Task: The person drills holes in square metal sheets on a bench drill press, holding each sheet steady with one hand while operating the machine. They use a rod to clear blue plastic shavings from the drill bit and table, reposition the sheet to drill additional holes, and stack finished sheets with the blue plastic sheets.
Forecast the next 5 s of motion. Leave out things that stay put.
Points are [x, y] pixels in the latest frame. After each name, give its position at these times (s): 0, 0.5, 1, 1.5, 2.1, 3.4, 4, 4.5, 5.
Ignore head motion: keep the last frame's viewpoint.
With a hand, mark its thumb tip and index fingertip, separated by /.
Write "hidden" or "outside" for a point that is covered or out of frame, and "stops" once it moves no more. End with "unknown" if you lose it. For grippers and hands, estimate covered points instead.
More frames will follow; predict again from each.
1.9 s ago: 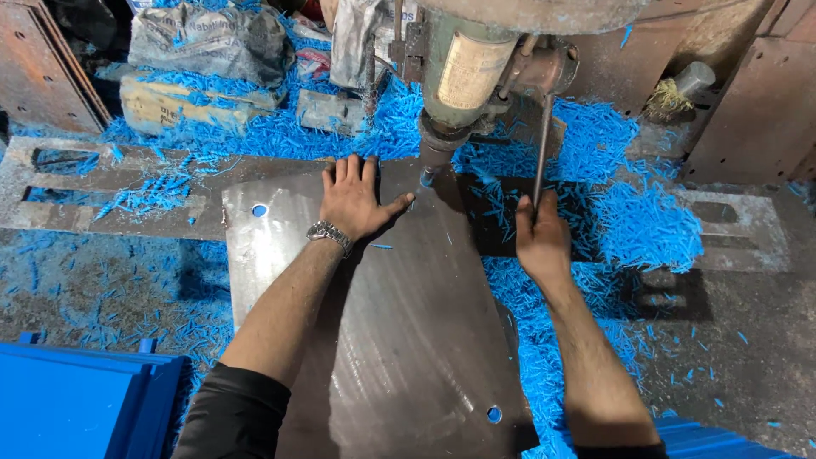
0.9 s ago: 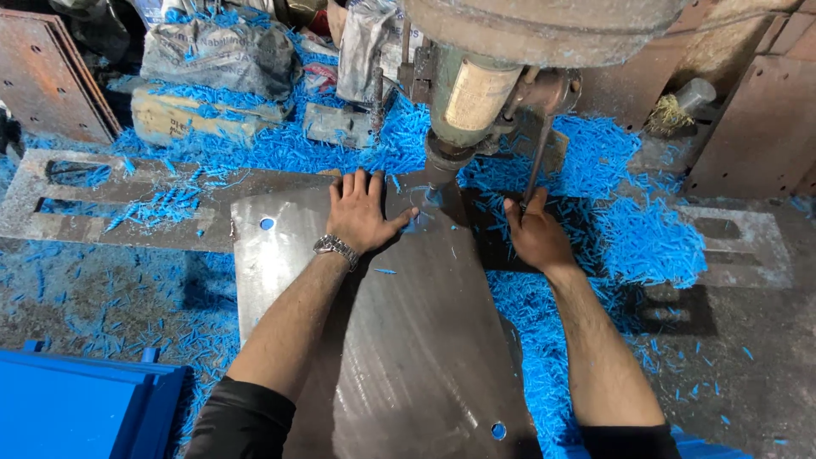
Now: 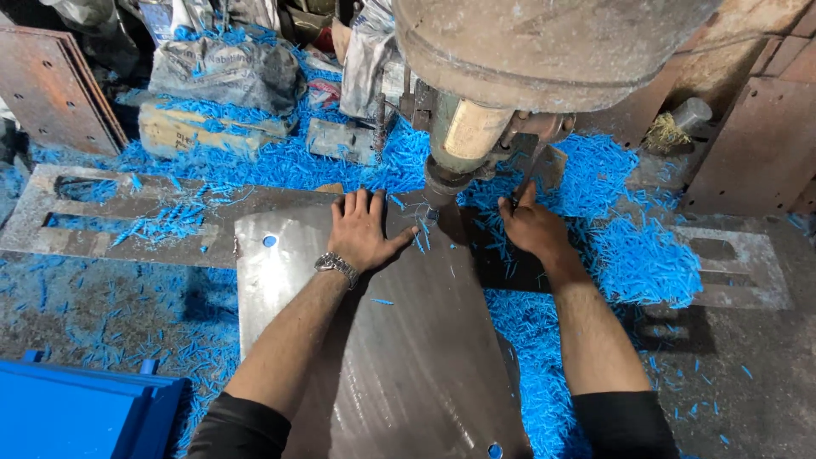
metal sheet with corner holes: [380, 347] [379, 346] [378, 347] [377, 344] [376, 345] [374, 342] [375, 350] [373, 346] [365, 379]
drill press feed lever: [530, 168] [526, 165] [521, 156] [519, 151] [518, 146] [525, 144] [549, 194] [645, 83] [645, 83]
left hand: [415, 231]/[380, 192] [415, 230]/[381, 191] [416, 231]/[381, 192] [416, 229]/[381, 192] [413, 229]/[378, 192] [413, 230]/[377, 193] [417, 234]/[383, 192] [422, 236]/[385, 195] [430, 271]/[399, 223]
right hand: [504, 201]/[533, 183] [500, 193]/[526, 186] [502, 176]/[532, 167] [502, 166]/[528, 158] [504, 161]/[523, 144] [516, 144]/[521, 148] [516, 248]/[530, 246] [625, 168]/[635, 137] [451, 296]/[501, 255]

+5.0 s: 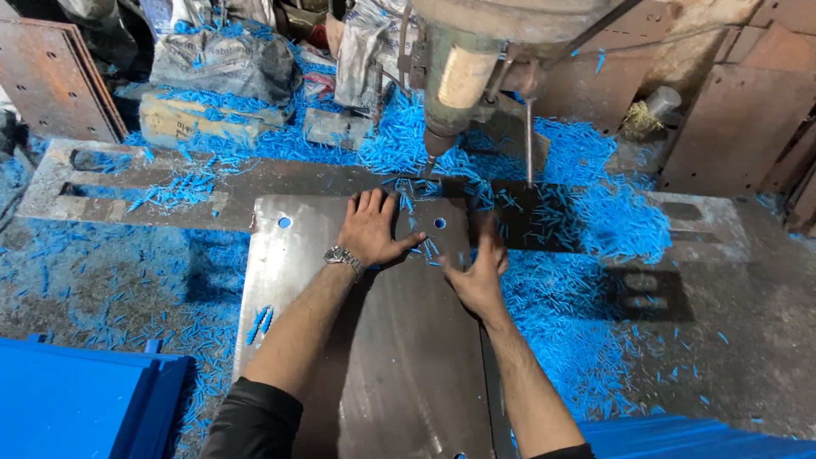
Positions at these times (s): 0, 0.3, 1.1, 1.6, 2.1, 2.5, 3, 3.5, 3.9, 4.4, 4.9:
metal sheet with corner holes: [363, 337] [364, 343] [338, 359] [332, 338] [336, 346] [343, 347] [352, 308] [357, 298] [361, 300] [357, 299] [353, 299]
left hand: [422, 237]/[393, 196] [415, 291]/[388, 236] outside/[289, 432] [199, 421]/[224, 374] [130, 384]/[130, 382] [188, 364]/[183, 357] [211, 321]/[204, 318] [218, 308]/[194, 307] [381, 237]/[356, 195] [419, 212]/[380, 171] [415, 212]/[377, 173]
right hand: [442, 258]/[487, 219] [468, 258]/[502, 221] [466, 243]/[480, 230] [474, 251]/[491, 241] [497, 374]/[515, 357] [494, 423]/[516, 397] [507, 367]/[523, 343] [509, 359]/[525, 334] [511, 357]/[525, 334] [516, 360]/[525, 331] [518, 358]/[524, 332]

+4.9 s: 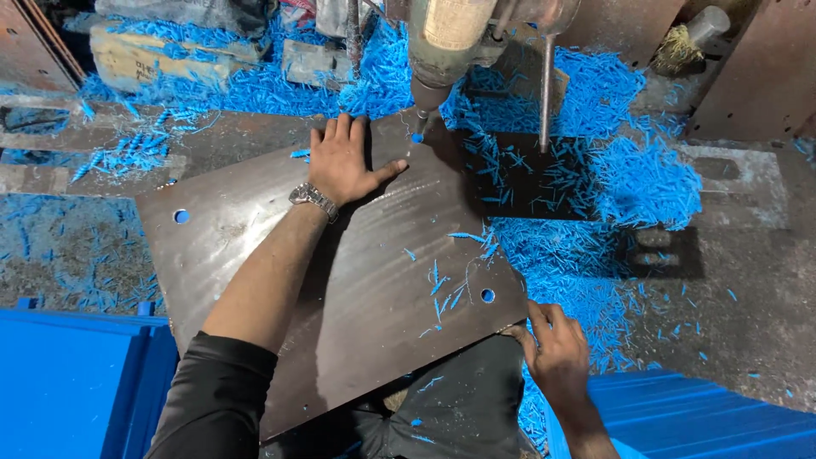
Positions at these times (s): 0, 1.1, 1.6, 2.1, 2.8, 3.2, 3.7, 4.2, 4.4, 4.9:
drill press feed lever: hidden hidden [608, 50] [582, 97] [569, 99] [564, 104] [560, 104] [566, 97] [562, 99] [555, 101]

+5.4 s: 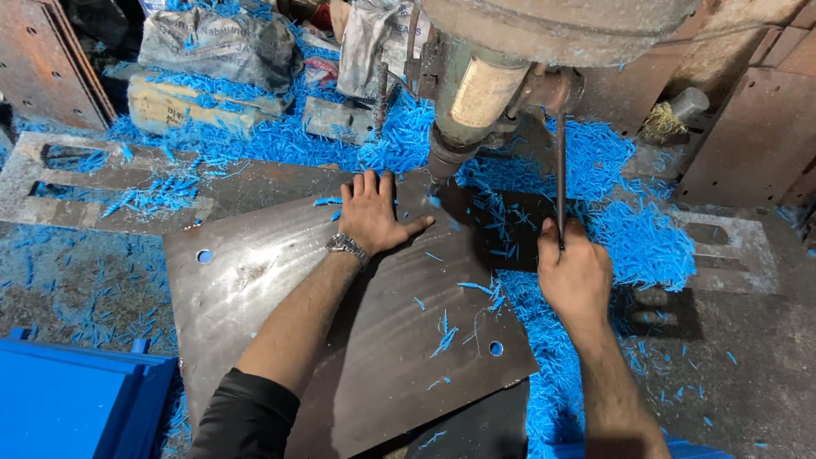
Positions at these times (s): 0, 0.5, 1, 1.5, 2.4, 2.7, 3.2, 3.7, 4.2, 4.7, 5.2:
drill press feed lever: [561, 176] [553, 173] [553, 177] [548, 174] [543, 160] [541, 157] [539, 155] [533, 151] [528, 146] [524, 136] [525, 133]
right hand: [552, 223]/[556, 244] [535, 218]/[538, 237] [536, 213]/[536, 234] [529, 206]/[528, 218] [522, 201]/[515, 222] [517, 190]/[513, 216] [515, 182]/[510, 206] [511, 173]/[509, 194] [510, 161]/[506, 182] [507, 148]/[504, 164] [510, 148]/[507, 159]

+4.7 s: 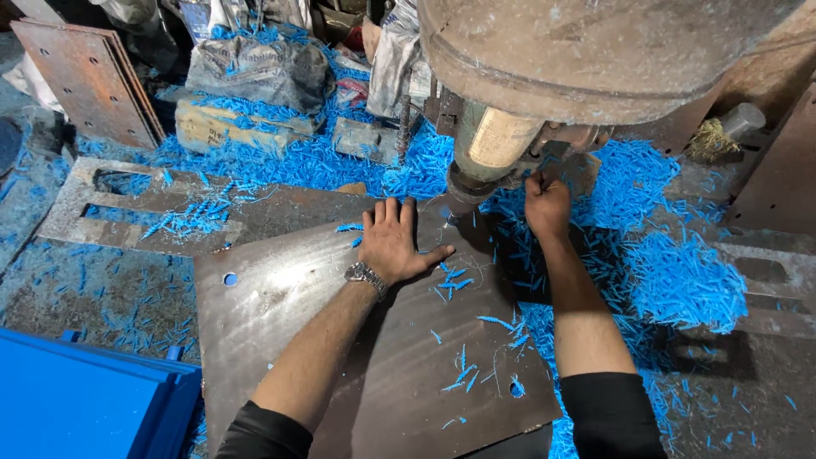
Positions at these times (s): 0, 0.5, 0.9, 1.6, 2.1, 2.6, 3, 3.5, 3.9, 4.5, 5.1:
metal sheet with corner holes: [371, 342] [373, 340] [372, 340] [373, 341] [370, 342] [371, 347] [370, 349] [368, 352] [367, 345] [359, 394] [360, 414]
drill press feed lever: [551, 159] [553, 155] [552, 153] [550, 153] [548, 152] hidden hidden hidden [595, 211] [658, 131] [658, 131]
left hand: [450, 253]/[409, 201] [449, 253]/[409, 201] [449, 253]/[409, 202] [450, 255]/[410, 204] [450, 252]/[408, 199] [446, 256]/[408, 203] [448, 257]/[409, 204] [448, 262]/[407, 209] [449, 259]/[406, 207] [463, 306]/[425, 243] outside
right hand: [532, 172]/[529, 189] [536, 171]/[533, 183] [534, 164]/[528, 162] [535, 144]/[533, 147] [570, 141]/[545, 137] [570, 138]/[560, 121] [554, 127]/[546, 120] [536, 169]/[546, 176] [586, 281]/[578, 293] [615, 294]/[588, 285] [649, 376]/[627, 375]

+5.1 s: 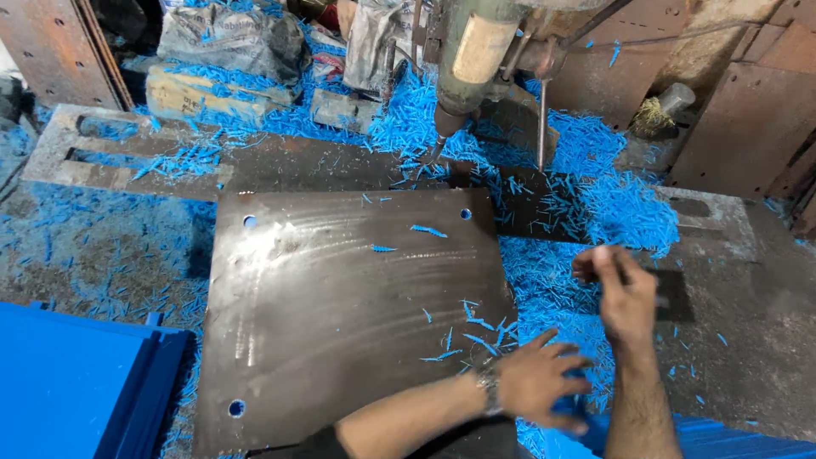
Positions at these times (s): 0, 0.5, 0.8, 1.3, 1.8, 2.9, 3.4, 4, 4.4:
metal sheet with corner holes: [357, 312] [370, 309] [361, 309] [366, 304] [319, 276] [338, 339] [369, 311] [374, 302] [378, 293]
left hand: [570, 426]/[582, 385] [319, 450]/[309, 382] [311, 445]/[285, 401] [304, 438]/[278, 382] [183, 333]/[142, 295] [209, 332]/[204, 325] [251, 272]/[246, 266] [263, 258]/[259, 247] [267, 254]/[261, 245]
right hand: [597, 254]/[580, 260] [360, 374]/[352, 340] [402, 279]/[402, 249] [480, 211]/[492, 185] [458, 261]/[488, 242] unknown

